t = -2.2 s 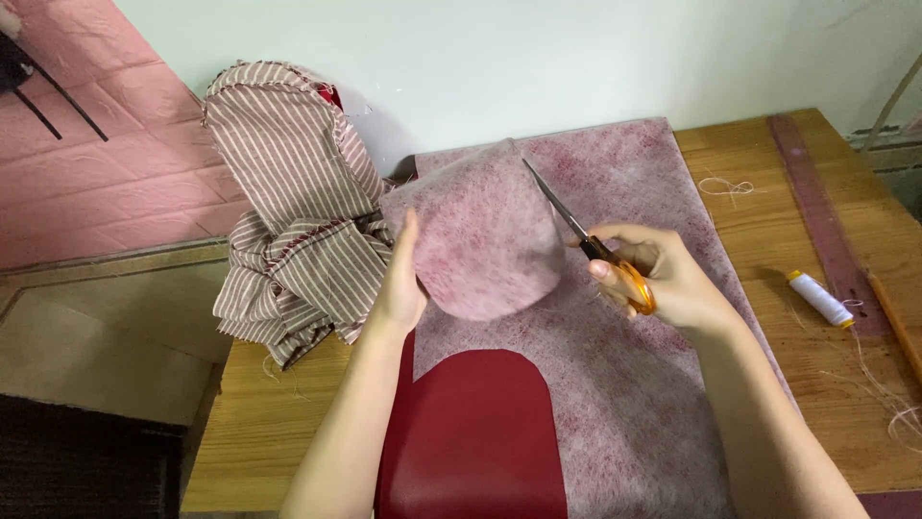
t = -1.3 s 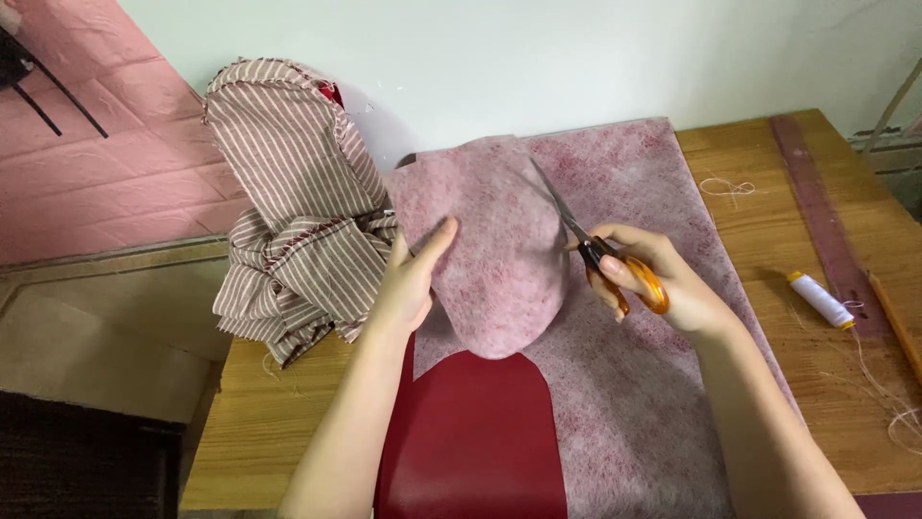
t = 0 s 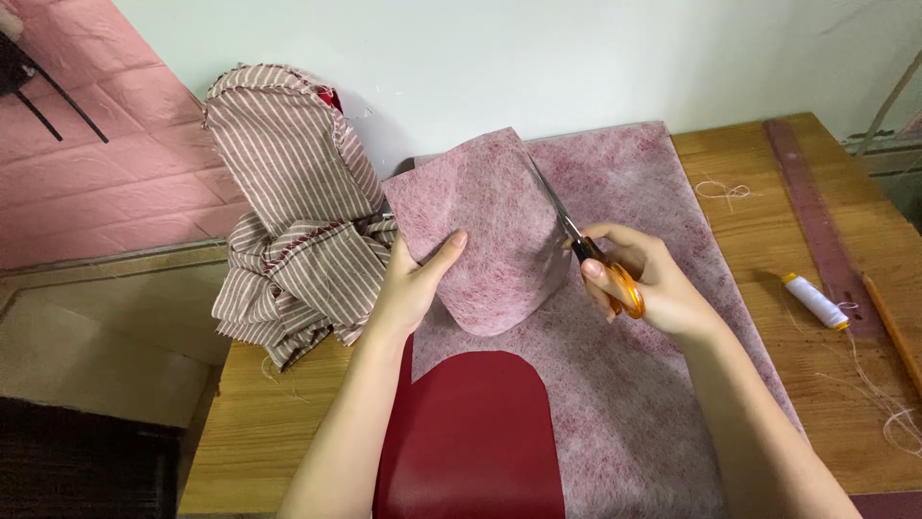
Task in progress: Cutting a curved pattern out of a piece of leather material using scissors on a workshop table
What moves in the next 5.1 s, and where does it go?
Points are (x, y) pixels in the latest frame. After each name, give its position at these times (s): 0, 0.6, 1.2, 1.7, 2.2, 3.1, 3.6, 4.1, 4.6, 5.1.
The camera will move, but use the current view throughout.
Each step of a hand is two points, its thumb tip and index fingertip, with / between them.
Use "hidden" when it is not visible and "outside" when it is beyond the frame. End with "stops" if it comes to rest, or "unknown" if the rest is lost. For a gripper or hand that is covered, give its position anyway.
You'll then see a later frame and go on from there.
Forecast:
rounded leather cutout with mottled pink backing: (481, 231) (481, 230) (481, 231) (484, 238) (496, 257) (499, 258) (493, 250) (499, 253) (495, 252) (503, 254)
left hand: (465, 243)/(436, 206) (462, 243)/(432, 206) (461, 245)/(433, 207) (466, 250)/(436, 209) (489, 260)/(462, 211) (482, 264)/(460, 215) (474, 244)/(452, 206) (483, 246)/(464, 212) (482, 245)/(465, 213) (489, 251)/(472, 215)
right hand: (585, 264)/(565, 248) (580, 270)/(567, 241) (577, 270)/(566, 240) (596, 257)/(571, 246) (601, 254)/(575, 246) (598, 254)/(577, 239) (599, 257)/(573, 242) (596, 255)/(575, 234) (594, 257)/(580, 232) (604, 250)/(592, 228)

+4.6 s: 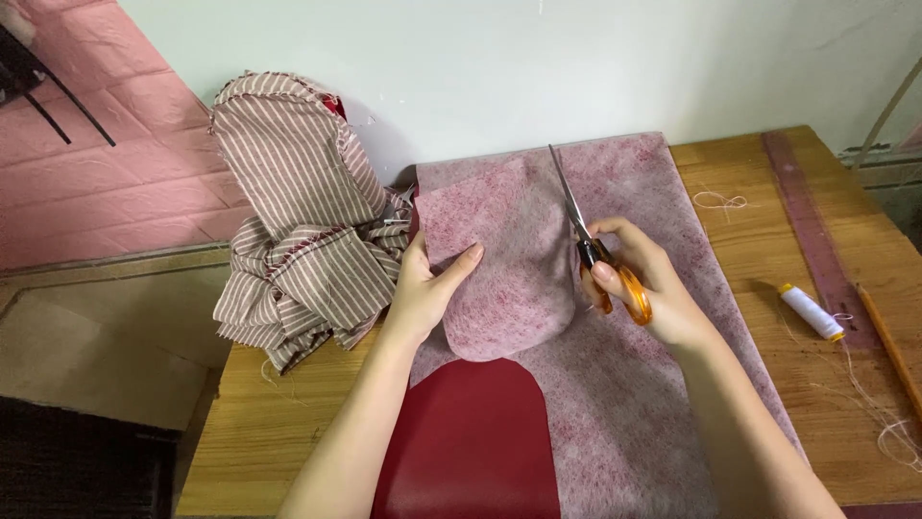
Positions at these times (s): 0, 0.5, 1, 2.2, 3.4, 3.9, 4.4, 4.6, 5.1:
right hand: (593, 265)/(579, 240) (603, 258)/(591, 237) (600, 258)/(589, 238) (594, 268)/(595, 245) stops

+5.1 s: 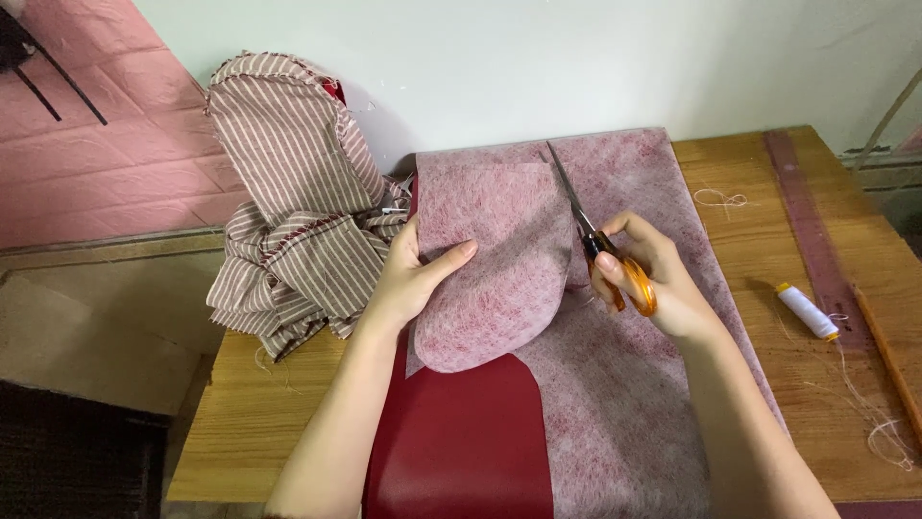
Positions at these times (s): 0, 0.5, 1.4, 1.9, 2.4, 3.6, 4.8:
rounded leather cutout with mottled pink backing: (493, 262) (482, 261) (484, 263) (486, 261) (490, 262) (481, 222) (524, 318)
left hand: (477, 254)/(462, 212) (469, 254)/(455, 214) (470, 257)/(457, 220) (470, 252)/(458, 219) (450, 232)/(438, 199) (449, 224)/(428, 192) (474, 279)/(479, 234)
right hand: (598, 256)/(593, 246) (597, 260)/(594, 249) (602, 261)/(593, 247) (605, 259)/(594, 246) (599, 261)/(590, 247) (558, 266)/(582, 228) (596, 281)/(601, 251)

